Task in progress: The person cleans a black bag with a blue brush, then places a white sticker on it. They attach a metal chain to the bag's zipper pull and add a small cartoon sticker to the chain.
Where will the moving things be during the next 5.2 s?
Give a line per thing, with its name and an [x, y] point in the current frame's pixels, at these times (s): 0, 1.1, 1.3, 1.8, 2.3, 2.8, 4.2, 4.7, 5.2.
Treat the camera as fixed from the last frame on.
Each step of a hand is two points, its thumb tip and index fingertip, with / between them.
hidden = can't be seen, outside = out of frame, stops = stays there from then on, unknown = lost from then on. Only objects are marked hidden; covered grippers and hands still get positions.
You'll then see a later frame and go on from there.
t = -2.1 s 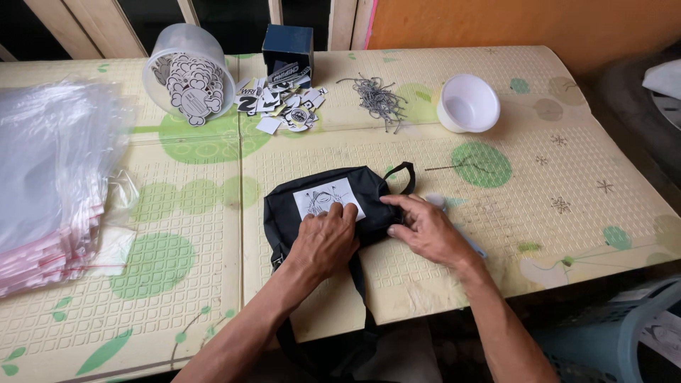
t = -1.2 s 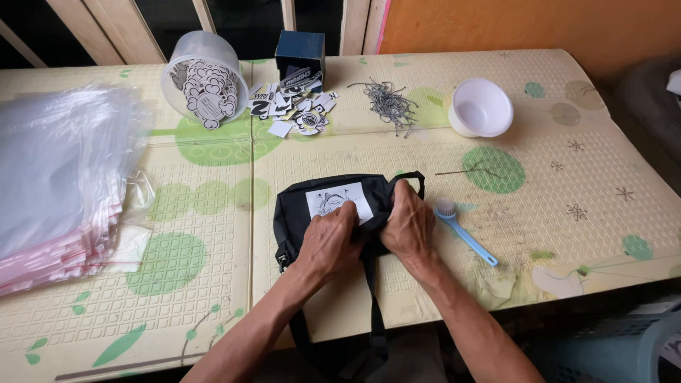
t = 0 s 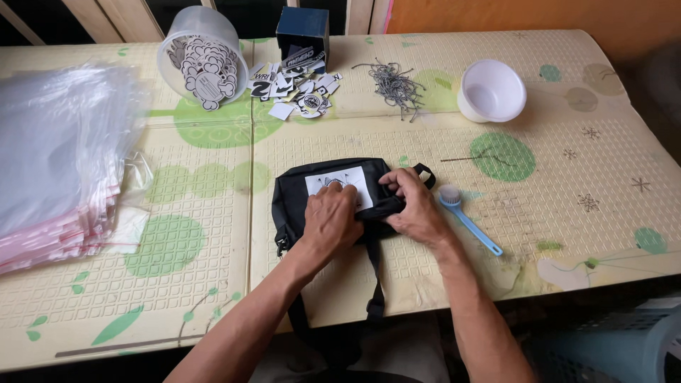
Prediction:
left hand: [350, 218]/[348, 210] [357, 217]/[346, 208] [355, 219]/[348, 208] [377, 313]/[377, 305] [338, 328]/[353, 337] [330, 332]/[345, 327] [388, 287]/[380, 231] [374, 259]/[380, 227] [373, 246]/[383, 211]
right hand: [378, 216]/[381, 182] [385, 215]/[382, 182] [387, 216]/[383, 183] [391, 199]/[385, 184] [404, 208]/[385, 183] [402, 213]/[387, 182] [379, 215]/[390, 183] [396, 215]/[409, 206] [392, 212]/[394, 169]

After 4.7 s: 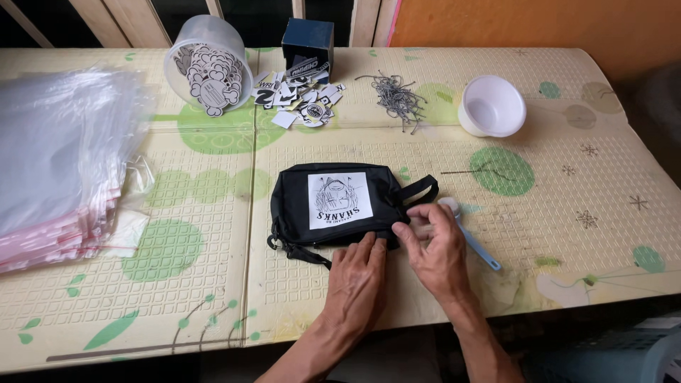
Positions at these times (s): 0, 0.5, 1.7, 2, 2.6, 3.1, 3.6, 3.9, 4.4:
black bag with white printed patch: [337, 203] [338, 195] [337, 192] [336, 186] [336, 190] [337, 191] [340, 195] stops
left hand: [373, 269]/[380, 237] [372, 255]/[384, 221] [429, 273]/[382, 228] [406, 251]/[380, 227] [385, 262]/[381, 232] [344, 232]/[340, 207] [343, 221]/[331, 217] [337, 221]/[332, 219] [339, 211]/[332, 218]
right hand: [397, 225]/[410, 216] [393, 222]/[396, 180] [390, 205]/[379, 187] [381, 206]/[375, 195] [373, 222]/[365, 191] [375, 226]/[371, 187] [390, 207]/[380, 167] [395, 210]/[382, 173] [388, 231]/[398, 234]

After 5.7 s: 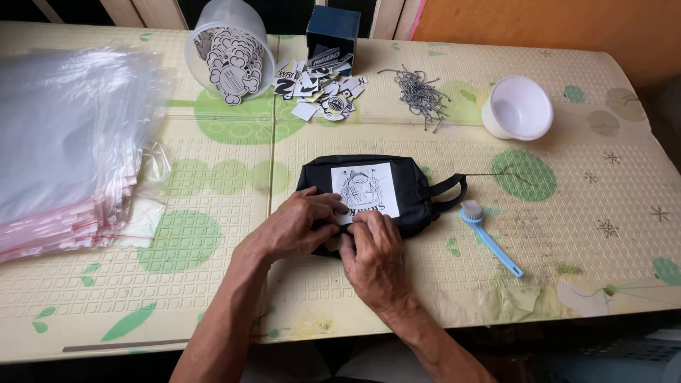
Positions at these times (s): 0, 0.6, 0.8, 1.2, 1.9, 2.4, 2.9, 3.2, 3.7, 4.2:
left hand: [336, 232]/[336, 233] [329, 236]/[328, 236] [342, 240]/[343, 230] [380, 230]/[380, 223] [379, 232]/[381, 228] [384, 232]/[385, 230] [385, 227]/[379, 227] [384, 225]/[378, 225] stops
right hand: [345, 235]/[351, 237] [402, 235]/[411, 239] [403, 236]/[415, 236] [410, 230]/[417, 237] [404, 229]/[431, 216] [413, 218]/[422, 187] [416, 224]/[425, 191] [415, 227]/[428, 223] [389, 239]/[399, 240] [391, 229]/[405, 227]

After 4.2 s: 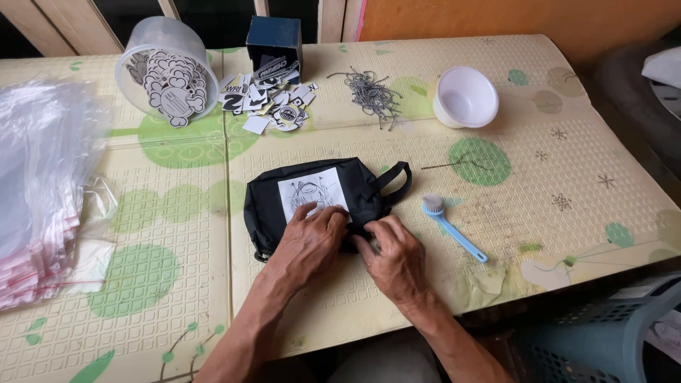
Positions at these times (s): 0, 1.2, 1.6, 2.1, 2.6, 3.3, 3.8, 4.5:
left hand: [340, 232]/[338, 230] [343, 239]/[344, 237] [346, 237]/[348, 240] [336, 229]/[333, 231] [332, 228]/[325, 230] [334, 242]/[336, 242] stops
right hand: [353, 234]/[366, 230] [363, 239]/[366, 245] [377, 231]/[386, 239] [343, 253]/[342, 241] [341, 255]/[359, 241] [370, 226]/[375, 228] [351, 234]/[360, 232] [364, 232]/[371, 236]

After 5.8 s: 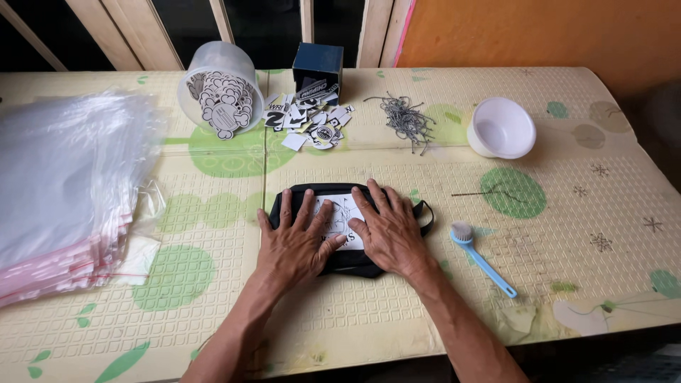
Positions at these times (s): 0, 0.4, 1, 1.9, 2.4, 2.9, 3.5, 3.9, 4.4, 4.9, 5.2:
thin gray chain loop: hidden hidden hidden hidden [415, 104] [412, 84] [407, 55] [410, 59] [326, 181] [309, 191] [313, 191]
left hand: [345, 237]/[328, 204] [347, 236]/[329, 205] [349, 225]/[328, 184] [323, 190]/[325, 181] [324, 193]/[327, 180] [324, 191]/[327, 178] [321, 187]/[327, 178] [302, 166]/[301, 155] [331, 201]/[319, 191] [309, 175]/[294, 172] [316, 174]/[299, 174]
right hand: [349, 221]/[353, 190] [350, 218]/[353, 192] [348, 221]/[352, 192] [386, 113]/[382, 113] [425, 105]/[420, 104] [381, 85]/[379, 85] [423, 25]/[429, 26] [428, 28]/[436, 24] [334, 168]/[334, 165] [323, 179]/[316, 185] [312, 196]/[316, 192]

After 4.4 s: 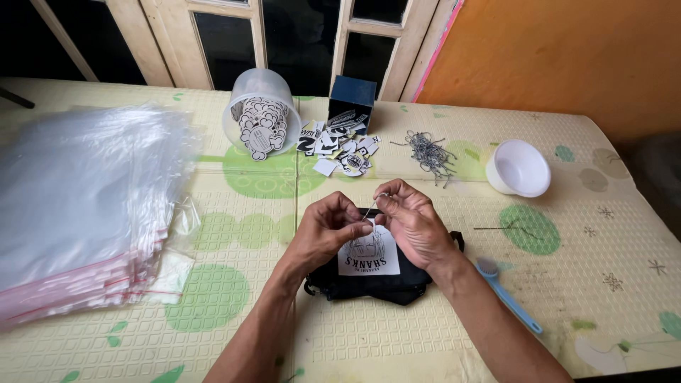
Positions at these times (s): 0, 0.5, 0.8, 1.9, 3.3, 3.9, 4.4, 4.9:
thin gray chain loop: [370, 209] [352, 217] stops
left hand: [376, 228]/[362, 218] [352, 201]/[335, 197] [358, 200]/[340, 199] [354, 215]/[342, 209] [348, 211]/[336, 206] [347, 213]/[332, 196] [343, 212]/[333, 196] [341, 208]/[332, 196]
right hand: [379, 196]/[378, 193] [371, 207]/[362, 212] [353, 221]/[355, 217] [365, 222]/[362, 219] [364, 228]/[358, 224] [366, 228]/[361, 223] [366, 229]/[361, 225] [371, 217]/[358, 223]

